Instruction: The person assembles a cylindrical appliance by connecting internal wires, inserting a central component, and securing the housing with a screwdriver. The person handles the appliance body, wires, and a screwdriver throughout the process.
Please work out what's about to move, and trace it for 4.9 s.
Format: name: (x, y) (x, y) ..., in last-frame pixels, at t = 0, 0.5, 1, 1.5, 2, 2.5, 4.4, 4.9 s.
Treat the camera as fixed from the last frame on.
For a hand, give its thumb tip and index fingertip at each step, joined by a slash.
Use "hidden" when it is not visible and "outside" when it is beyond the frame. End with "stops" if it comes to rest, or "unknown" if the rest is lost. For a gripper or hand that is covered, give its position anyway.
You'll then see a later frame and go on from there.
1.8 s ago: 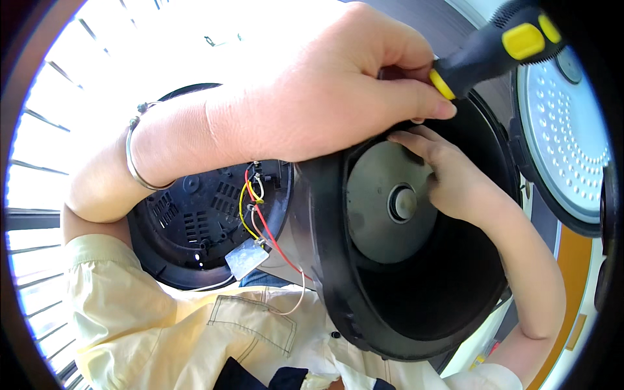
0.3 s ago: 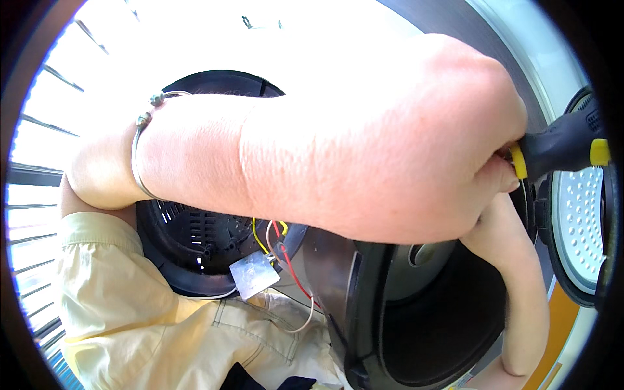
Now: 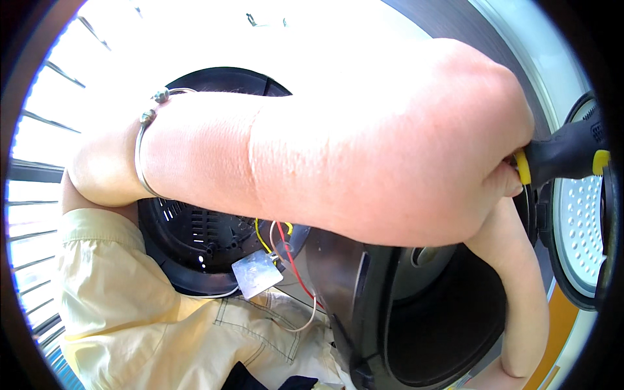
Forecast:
black and yellow screwdriver: (551, 158) (547, 155) (549, 160) (526, 146) (534, 166) (537, 176) hidden hidden
round grey heating plate: (417, 258) (419, 256) (416, 256) (399, 247) (385, 280) hidden (402, 285) (405, 286)
left hand: (493, 172)/(476, 153) (485, 174)/(473, 151) (469, 188)/(466, 166) (435, 199)/(437, 177) (461, 192)/(461, 169) (457, 189)/(458, 161) unknown
right hand: (441, 197)/(444, 180) (430, 213)/(441, 191) (427, 211)/(438, 183) (392, 218)/(406, 177) (375, 255)/(394, 184) (374, 266)/(381, 205) (430, 228)/(425, 206) (425, 225)/(424, 199)

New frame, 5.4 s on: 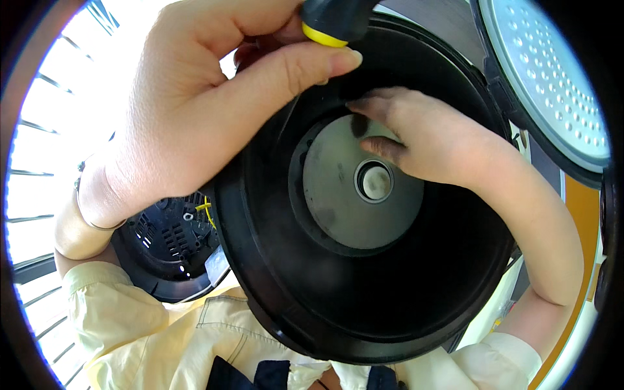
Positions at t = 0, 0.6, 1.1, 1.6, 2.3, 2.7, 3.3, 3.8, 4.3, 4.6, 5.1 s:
black and yellow screwdriver: hidden (345, 55) (516, 128) (492, 164) (512, 185) (523, 187) (531, 184) (546, 208) (537, 251) stops
dark rice cooker body with hinged lid: (366, 190) (361, 206) (374, 203) (350, 197) (368, 191) (382, 174) (402, 147) (410, 142) (409, 157) (407, 158) (372, 180)
round grey heating plate: (365, 182) (412, 212) stops
right hand: (372, 137)/(360, 105) (478, 112)/(450, 45) (568, 155)/(542, 105) (529, 190)/(520, 152) (536, 203)/(529, 170) (547, 200)/(537, 174) (554, 195)/(543, 173) (573, 218)/(552, 198) (560, 269)/(561, 237) (558, 278)/(566, 239) (525, 300)/(567, 267)

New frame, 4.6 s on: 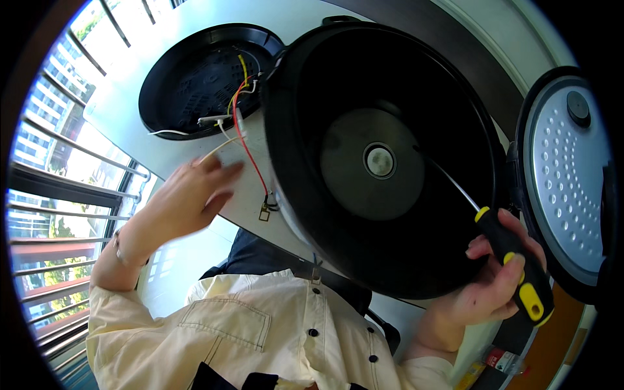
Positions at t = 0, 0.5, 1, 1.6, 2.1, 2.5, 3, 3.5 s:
black and yellow screwdriver: (492, 229) (490, 229) (471, 239) (474, 249) (487, 234) (494, 229) stops
dark rice cooker body with hinged lid: (385, 161) (347, 179) (334, 191) (339, 207) (366, 183) (369, 186) (374, 182) (367, 180)
round grey heating plate: (374, 163) (374, 163) (351, 178) (349, 185) (359, 169) (355, 164) (357, 162) (359, 160)
left hand: (225, 197)/(235, 180) (218, 169)/(271, 156) (354, 204)/(385, 151) (367, 224)/(388, 150) (369, 208)/(394, 134) (362, 206)/(393, 128) unknown
right hand: (513, 258)/(526, 227) (477, 280)/(526, 250) (445, 279)/(503, 266) (460, 307)/(504, 272) (472, 291)/(515, 259) (478, 285)/(523, 258) (474, 282)/(525, 252) (481, 287)/(525, 254)

